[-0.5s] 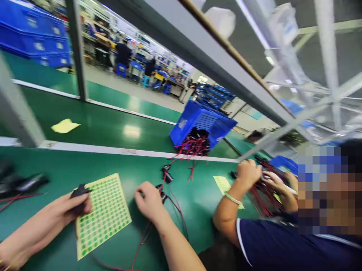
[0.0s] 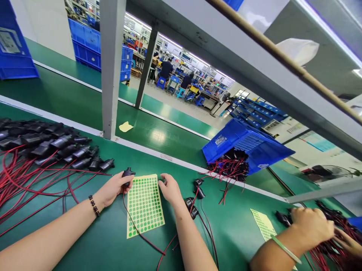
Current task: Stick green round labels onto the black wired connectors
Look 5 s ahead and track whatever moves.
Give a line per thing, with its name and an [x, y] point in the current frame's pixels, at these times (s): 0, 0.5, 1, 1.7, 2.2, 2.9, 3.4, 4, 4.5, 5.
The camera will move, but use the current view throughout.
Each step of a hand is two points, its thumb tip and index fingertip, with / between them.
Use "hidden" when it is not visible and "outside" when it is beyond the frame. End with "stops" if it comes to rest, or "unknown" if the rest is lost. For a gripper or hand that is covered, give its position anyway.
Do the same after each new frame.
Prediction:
sheet of green round labels: [145, 205] [154, 177] [153, 186] [148, 189] stops
black wired connector: [128, 178] [119, 170] [112, 170] stops
left hand: [134, 176]/[131, 182] [118, 175]/[121, 170] [136, 210]/[146, 193] [142, 211]/[140, 213] [142, 207]/[137, 210] [138, 206]/[135, 207] [136, 206]/[131, 207] [133, 202]/[130, 207] [136, 204]/[131, 205] [140, 206]/[137, 199]
right hand: [161, 181]/[160, 176] [170, 163]/[172, 156] [166, 205]/[162, 199] [152, 212]/[151, 215] [152, 209]/[151, 210] [155, 208]/[155, 210] [155, 208]/[156, 209] [155, 206]/[155, 208] [156, 205]/[156, 208] [155, 206]/[160, 203]

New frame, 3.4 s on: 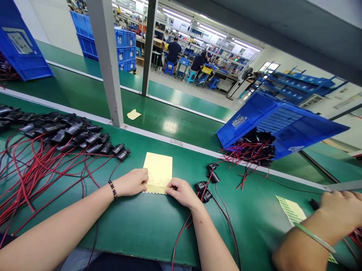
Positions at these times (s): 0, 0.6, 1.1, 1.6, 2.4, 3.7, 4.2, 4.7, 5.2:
black wired connector: [201, 187] [201, 187] [201, 187] [201, 187] [201, 187] [201, 187] [201, 187] [187, 186] [166, 184]
left hand: [147, 187]/[143, 188] [144, 184]/[142, 188] [148, 186]/[143, 187] [151, 188]/[148, 182] [143, 188]/[140, 178] [141, 175]/[142, 168] [145, 193]/[154, 179] [147, 191]/[154, 177] [152, 189]/[162, 180]
right hand: [167, 190]/[167, 191] [167, 188]/[166, 190] [167, 188]/[167, 190] [166, 189]/[172, 186] [169, 192]/[174, 183] [179, 161]/[178, 161] [176, 167]/[174, 167] [192, 184]/[201, 165] [168, 192]/[174, 163]

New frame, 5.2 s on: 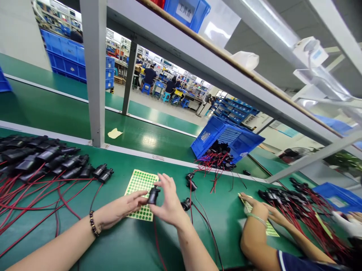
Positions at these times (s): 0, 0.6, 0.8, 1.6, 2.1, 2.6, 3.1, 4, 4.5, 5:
black wired connector: [153, 196] [136, 195] [135, 195] [136, 194] [136, 194] [137, 196] [139, 198] [138, 192] [129, 183] [80, 158]
left hand: [141, 201]/[149, 193] [141, 200]/[139, 194] [142, 200]/[140, 191] [141, 198]/[142, 189] [140, 198]/[143, 189] [139, 199]/[143, 191] [135, 204]/[143, 195] [136, 201]/[141, 188] [127, 190]/[130, 180] [84, 167]/[85, 157]
right hand: [155, 203]/[159, 176] [147, 190]/[146, 194] [145, 191]/[144, 194] [144, 192]/[143, 196] [143, 195]/[143, 198] [143, 196]/[145, 188] [142, 202]/[145, 194] [139, 194]/[140, 188] [141, 190]/[143, 183] [145, 189]/[144, 188]

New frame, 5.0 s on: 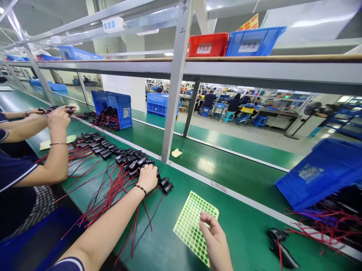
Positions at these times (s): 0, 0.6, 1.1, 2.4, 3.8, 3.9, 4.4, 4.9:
black wired connector: outside outside [256, 270] [192, 210] [193, 225] stops
left hand: [155, 177]/[156, 170] [199, 224]/[202, 224] [198, 222]/[199, 221] [198, 220]/[197, 216] [192, 232]/[199, 231] [190, 233]/[199, 232] [189, 232]/[200, 231] [187, 232]/[198, 229]
right hand: [201, 220]/[200, 218] [216, 245]/[212, 231] outside/[250, 265] [214, 213]/[213, 217] [201, 231]/[201, 227] [200, 234]/[202, 224] [199, 232]/[202, 222] [198, 230]/[200, 222]

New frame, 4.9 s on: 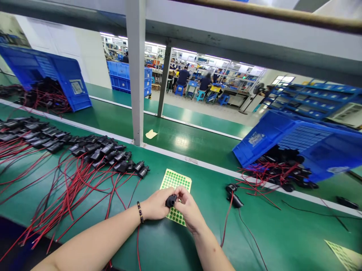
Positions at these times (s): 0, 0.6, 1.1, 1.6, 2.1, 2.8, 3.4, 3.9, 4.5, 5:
black wired connector: [171, 201] [144, 170] hidden hidden hidden hidden hidden hidden hidden hidden
black wired connector: [235, 200] [235, 200] [235, 200] [242, 215] [172, 192] [166, 188] [167, 191] [168, 194] [170, 194] [170, 193]
left hand: [165, 207]/[175, 202] [147, 175]/[146, 168] [149, 165]/[141, 150] [174, 195]/[176, 191] [172, 189]/[180, 189] [169, 188]/[170, 189] unknown
right hand: [175, 204]/[177, 196] [177, 196]/[177, 192] [198, 194]/[194, 189] [250, 222]/[253, 216] [174, 196]/[179, 190] [188, 182]/[184, 182] [186, 193]/[186, 193] [188, 194]/[189, 196] [181, 195]/[182, 199] [177, 196]/[176, 198]

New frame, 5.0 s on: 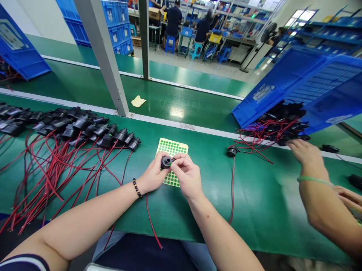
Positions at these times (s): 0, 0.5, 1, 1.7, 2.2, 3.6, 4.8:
black wired connector: [166, 162] [166, 163] [166, 163] [169, 165] [161, 165] [167, 166] [165, 169]
left hand: [170, 167]/[171, 159] [168, 167]/[171, 159] [166, 168]/[171, 160] [166, 170]/[173, 162] [168, 167]/[170, 159] [168, 169]/[171, 161] [165, 173]/[173, 164]
right hand: [173, 164]/[172, 167] [173, 165]/[172, 168] [172, 166]/[174, 164] [171, 168]/[172, 162] [173, 168]/[174, 161] [177, 168]/[174, 169] [169, 183]/[173, 193]

